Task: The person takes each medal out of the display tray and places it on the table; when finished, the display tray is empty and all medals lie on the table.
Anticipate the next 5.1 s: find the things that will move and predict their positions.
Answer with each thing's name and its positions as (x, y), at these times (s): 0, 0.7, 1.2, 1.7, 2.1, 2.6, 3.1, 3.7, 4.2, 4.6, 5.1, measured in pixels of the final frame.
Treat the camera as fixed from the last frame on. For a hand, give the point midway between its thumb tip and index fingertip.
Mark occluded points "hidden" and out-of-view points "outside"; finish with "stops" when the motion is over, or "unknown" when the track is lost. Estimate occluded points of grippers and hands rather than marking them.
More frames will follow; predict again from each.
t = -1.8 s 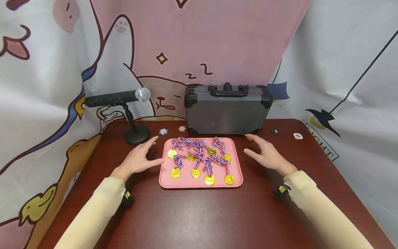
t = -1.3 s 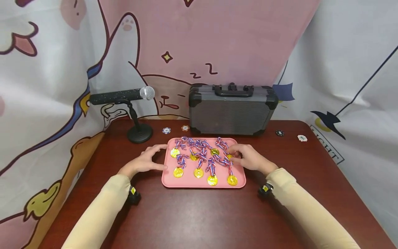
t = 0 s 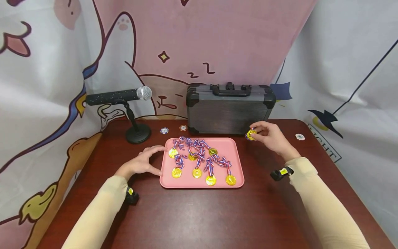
gold medal with striped ribbon: (251, 135) (245, 147) (243, 147) (242, 151) stops
gold medal with striped ribbon: (213, 151) (213, 151) (213, 151) (213, 151) (213, 151) (213, 152) (223, 150) (248, 135) (261, 139) (253, 151) (253, 150)
right hand: (254, 132) (249, 145) (248, 143) (240, 143) (221, 147) (215, 151) (222, 148) (251, 132) (264, 136) (257, 148) (256, 147)

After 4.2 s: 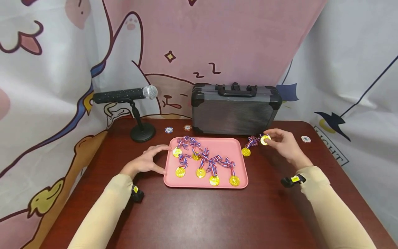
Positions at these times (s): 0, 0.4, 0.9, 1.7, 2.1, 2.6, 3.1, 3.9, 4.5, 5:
gold medal with striped ribbon: (266, 140) (258, 152) stops
gold medal with striped ribbon: (234, 181) (234, 181) (234, 181) (234, 181) (234, 181) (240, 181) (244, 171) (278, 131) (269, 151) (268, 151)
right hand: (269, 137) (262, 149) (261, 148) (245, 169) (239, 179) (243, 182) (247, 172) (285, 130) (275, 149) (272, 148)

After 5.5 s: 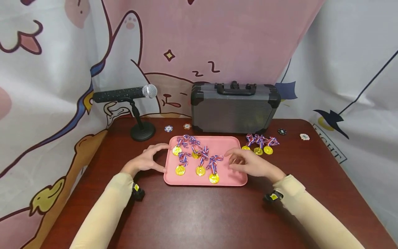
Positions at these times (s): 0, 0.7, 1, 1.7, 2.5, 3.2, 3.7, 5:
gold medal with striped ribbon: (214, 178) (213, 178) (215, 179) (240, 149) (283, 131) (278, 151) stops
right hand: (232, 163) (217, 178) (219, 179) (245, 146) (291, 128) (284, 149) (286, 144) (202, 170)

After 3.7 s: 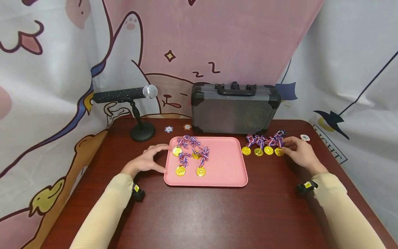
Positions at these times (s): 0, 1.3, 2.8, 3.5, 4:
gold medal with striped ribbon: (201, 172) (200, 171) (246, 147) (253, 166) (251, 170)
right hand: (287, 145) (203, 171) (250, 147) (257, 163) (255, 167)

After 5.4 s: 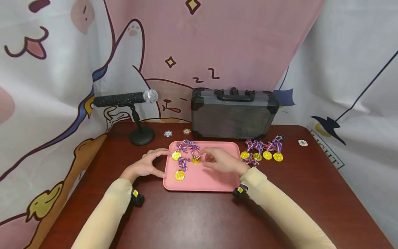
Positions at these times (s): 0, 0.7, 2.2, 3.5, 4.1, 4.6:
gold medal with striped ribbon: (196, 160) (195, 159) (237, 149) (263, 173) stops
right hand: (205, 160) (198, 160) (241, 147) (266, 171) (258, 163) (194, 166)

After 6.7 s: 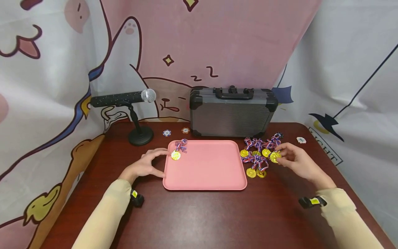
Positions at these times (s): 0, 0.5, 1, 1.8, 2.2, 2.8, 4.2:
gold medal with striped ribbon: (275, 157) (272, 170) (271, 172) (272, 173) (272, 173) (272, 173) hidden
gold medal with striped ribbon: (175, 155) (175, 155) (175, 155) (175, 155) (175, 155) (175, 157) (228, 146)
right hand: (280, 156) (277, 168) (275, 170) (213, 156) (185, 156) (180, 158) (232, 145)

